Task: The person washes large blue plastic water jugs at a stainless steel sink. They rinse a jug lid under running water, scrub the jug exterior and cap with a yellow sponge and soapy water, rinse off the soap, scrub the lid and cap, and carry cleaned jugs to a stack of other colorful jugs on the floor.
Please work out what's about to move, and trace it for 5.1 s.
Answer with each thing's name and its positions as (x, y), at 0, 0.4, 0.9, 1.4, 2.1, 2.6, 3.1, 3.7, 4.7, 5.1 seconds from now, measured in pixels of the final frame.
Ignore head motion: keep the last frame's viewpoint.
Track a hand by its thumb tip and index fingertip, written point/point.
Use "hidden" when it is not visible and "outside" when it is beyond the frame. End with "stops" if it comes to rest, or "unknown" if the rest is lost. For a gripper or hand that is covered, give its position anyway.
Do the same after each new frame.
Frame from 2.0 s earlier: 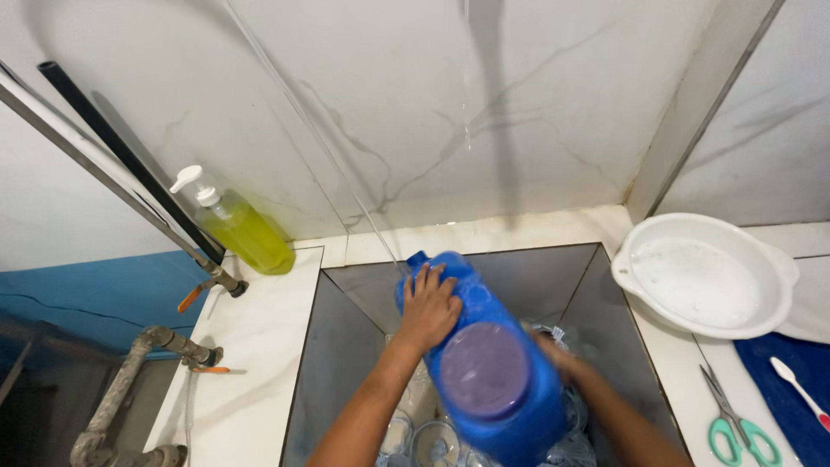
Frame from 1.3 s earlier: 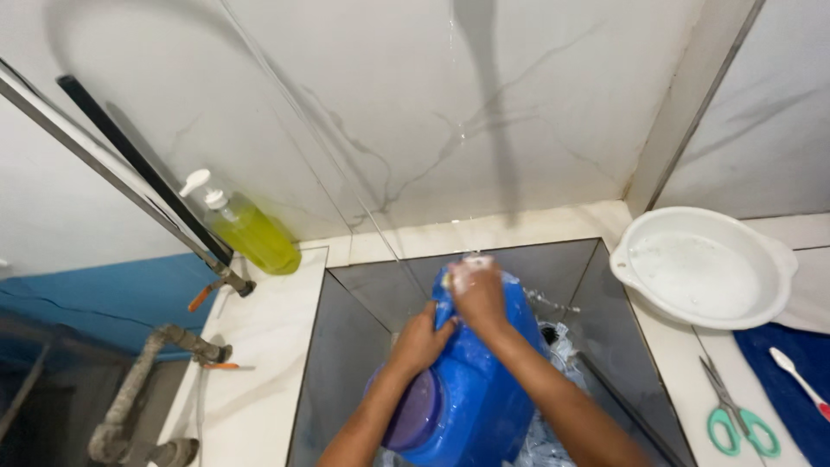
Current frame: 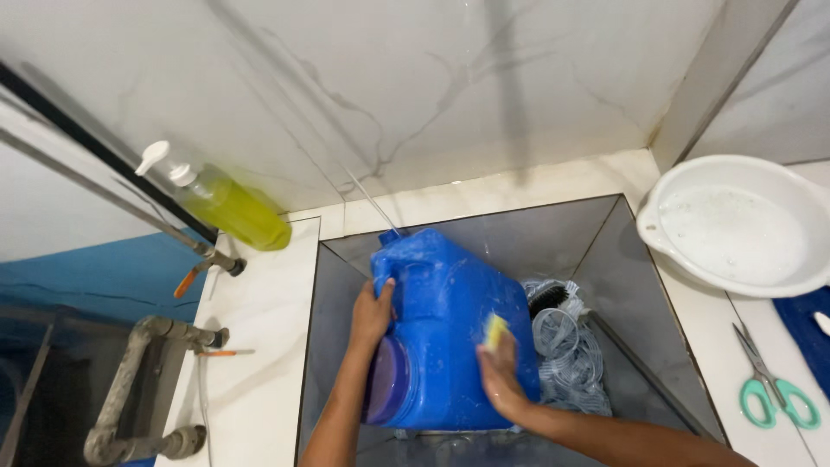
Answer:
large blue plastic water jug: (447, 331) (469, 333) (480, 332) (488, 330) (487, 313) (471, 326) (458, 323) (489, 312) (460, 327) (491, 321)
purple jug lid: (384, 380) (418, 360) (495, 309) (497, 236) (525, 248) (459, 229) (416, 229) (524, 244) (417, 240) (516, 220)
yellow sponge: (495, 332) (567, 280) (694, 187) (728, 217) stops
orange faucet lever: (187, 282) (187, 282) (187, 282) (187, 282) (200, 257) (187, 267) stops
left hand: (392, 280)/(387, 286) (437, 262)/(416, 255) (445, 261)/(437, 259) (436, 261)/(432, 267) (215, 239)/(203, 249) (448, 282)/(428, 278) (408, 283)/(395, 282) (459, 257)/(464, 229) (403, 292)/(389, 289) (483, 284)/(470, 269)
right hand: (487, 338)/(490, 333) (448, 306)/(445, 295) (693, 192)/(688, 182) (482, 215)/(492, 189) (507, 225)/(525, 205) (427, 171)/(428, 174) (429, 187)/(426, 194) (419, 177)/(417, 184) (409, 172)/(408, 182) (476, 244)/(490, 201)

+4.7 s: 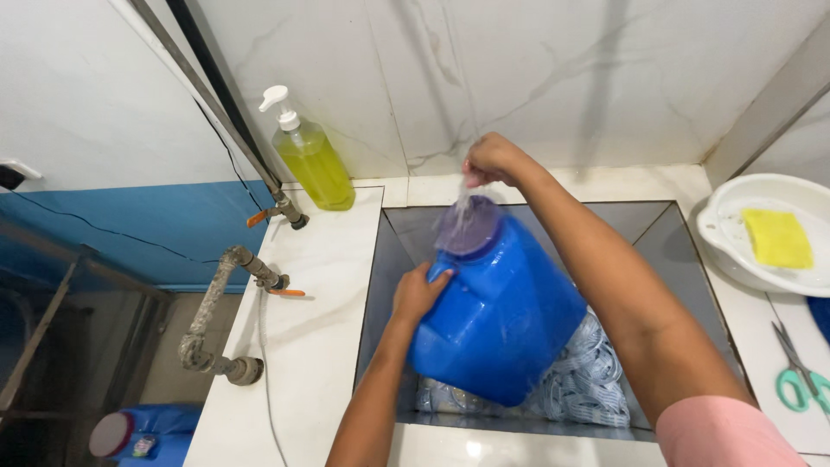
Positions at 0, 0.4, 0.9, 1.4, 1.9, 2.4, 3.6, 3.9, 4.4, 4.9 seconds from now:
large blue plastic water jug: (499, 311) (533, 309) (555, 316) (545, 312) (514, 328) (504, 332) (504, 318) (499, 310) (505, 304) (513, 300)
purple jug lid: (468, 226) (572, 218) (631, 266) (604, 262) (516, 221) (478, 172) (333, 308) stops
left hand: (450, 271)/(433, 269) (529, 273)/(516, 258) (555, 280)/(548, 266) (533, 278)/(528, 264) (486, 313)/(482, 301) (481, 329)/(472, 319) (482, 287)/(465, 277) (469, 258)/(454, 269) (472, 258)/(455, 251) (485, 253)/(466, 237)
right hand: (472, 161)/(468, 171) (529, 234)/(545, 197) (586, 278)/(573, 245) (594, 305)/(565, 242) (535, 200)/(530, 180) (479, 205)/(472, 197) (397, 244)/(383, 234) (494, 169)/(491, 178) (484, 178)/(478, 183) (476, 173)/(471, 181)

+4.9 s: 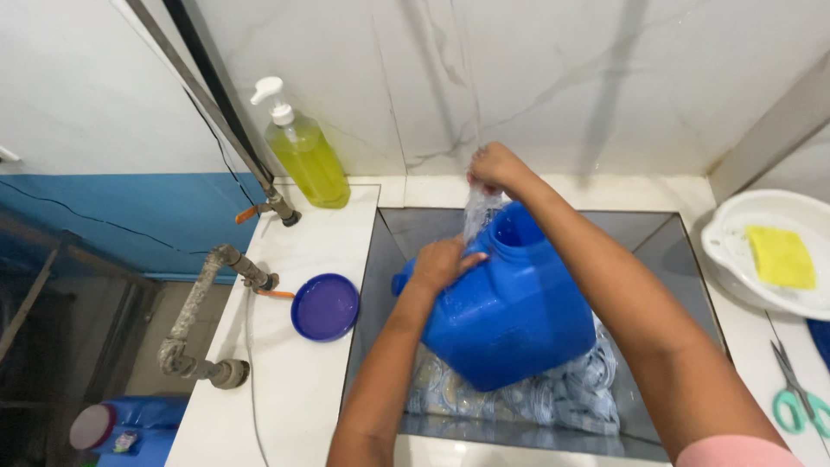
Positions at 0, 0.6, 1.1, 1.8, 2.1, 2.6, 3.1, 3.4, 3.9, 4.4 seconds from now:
large blue plastic water jug: (508, 305) (478, 317) (514, 316) (459, 332) (455, 334) (454, 336) (451, 335) (455, 336) (469, 333) (488, 322)
red and white toothbrush: outside outside outside (551, 332) (519, 329) (535, 344) (535, 345) (535, 343) outside (792, 330)
left hand: (482, 256)/(464, 238) (429, 272)/(411, 281) (501, 280)/(474, 270) (397, 283)/(388, 308) (393, 287)/(385, 315) (392, 289)/(382, 315) (393, 290)/(384, 318) (392, 287)/(382, 316) (408, 290)/(389, 300) (442, 282)/(422, 283)
right hand: (476, 172)/(471, 181) (467, 177)/(470, 180) (729, 314)/(732, 315) (512, 340)/(505, 321) (496, 355)/(486, 329) (512, 365)/(502, 335) (514, 358)/(498, 331) (532, 354)/(513, 327) (763, 369)/(766, 348) (472, 189)/(468, 190)

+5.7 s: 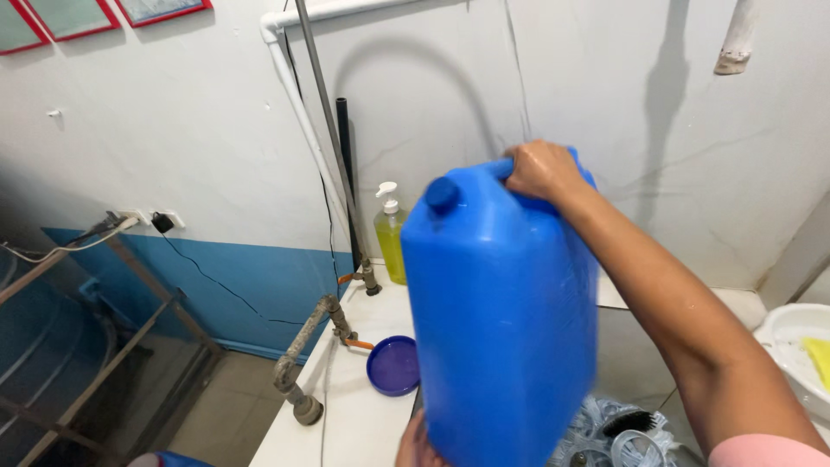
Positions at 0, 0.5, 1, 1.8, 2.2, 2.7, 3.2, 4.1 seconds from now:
large blue plastic water jug: (506, 311) (484, 319) (608, 307) (682, 344) (663, 333) (639, 330) (588, 258) (630, 423)
orange pipe valve lever: (362, 344) (362, 344) (357, 340) (350, 335) (343, 331) (363, 346) stops
left hand: (411, 399)/(430, 396) (352, 395)/(380, 397) (393, 248)/(395, 241) (334, 307)/(335, 304) (342, 305)/(329, 299) (379, 346)/(358, 322) (433, 297)/(444, 284) (409, 388)/(407, 378)
right hand: (495, 176)/(503, 158) (517, 185)/(528, 177) (633, 346)/(621, 335) (616, 385)/(604, 375) (613, 380)/(601, 372) (612, 385)/(599, 378) (583, 340)/(568, 336) (660, 406)/(650, 372)

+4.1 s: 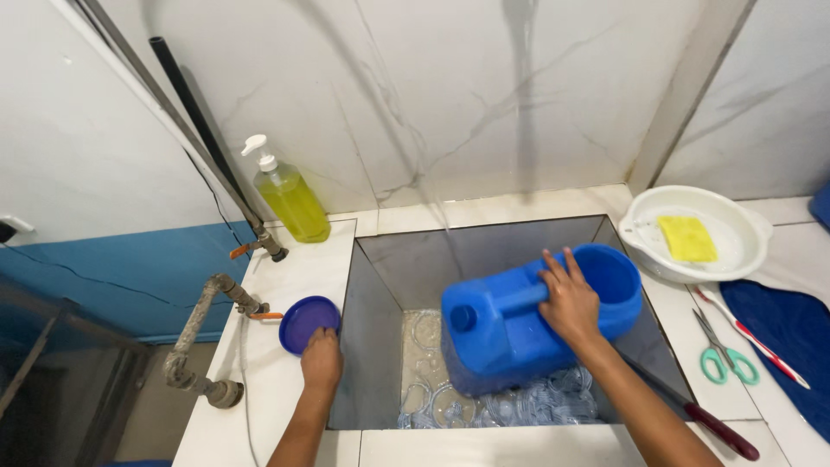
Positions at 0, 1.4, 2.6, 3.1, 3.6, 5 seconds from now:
large blue plastic water jug: (532, 322) (560, 366) (560, 366) (538, 362) (471, 300) outside
purple jug lid: (310, 324) (423, 195) (679, 374) (633, 367) (450, 256) outside
left hand: (335, 341)/(332, 332) (430, 229)/(439, 215) (499, 306)/(487, 292) (551, 380)/(547, 369) (417, 341)/(405, 321) outside
right hand: (551, 302)/(542, 275) (457, 231)/(441, 212) (697, 332)/(686, 325) (616, 331)/(638, 312) (598, 281)/(587, 267) (230, 457)/(219, 449)

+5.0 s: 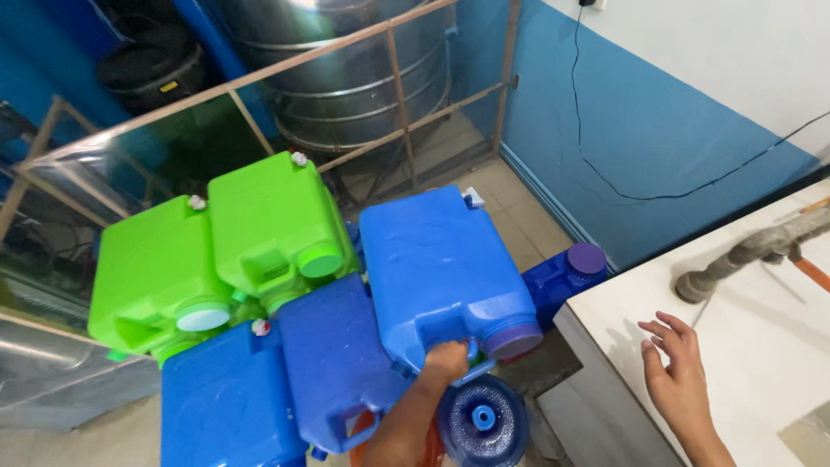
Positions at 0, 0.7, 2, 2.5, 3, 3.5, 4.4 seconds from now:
large blue plastic water jug: (444, 279) (451, 276) hidden hidden hidden hidden (385, 325)
left hand: (467, 359)/(467, 351) (489, 357)/(474, 339) outside outside outside outside outside
right hand: (647, 344)/(641, 326) (582, 303)/(577, 286) outside outside outside outside outside

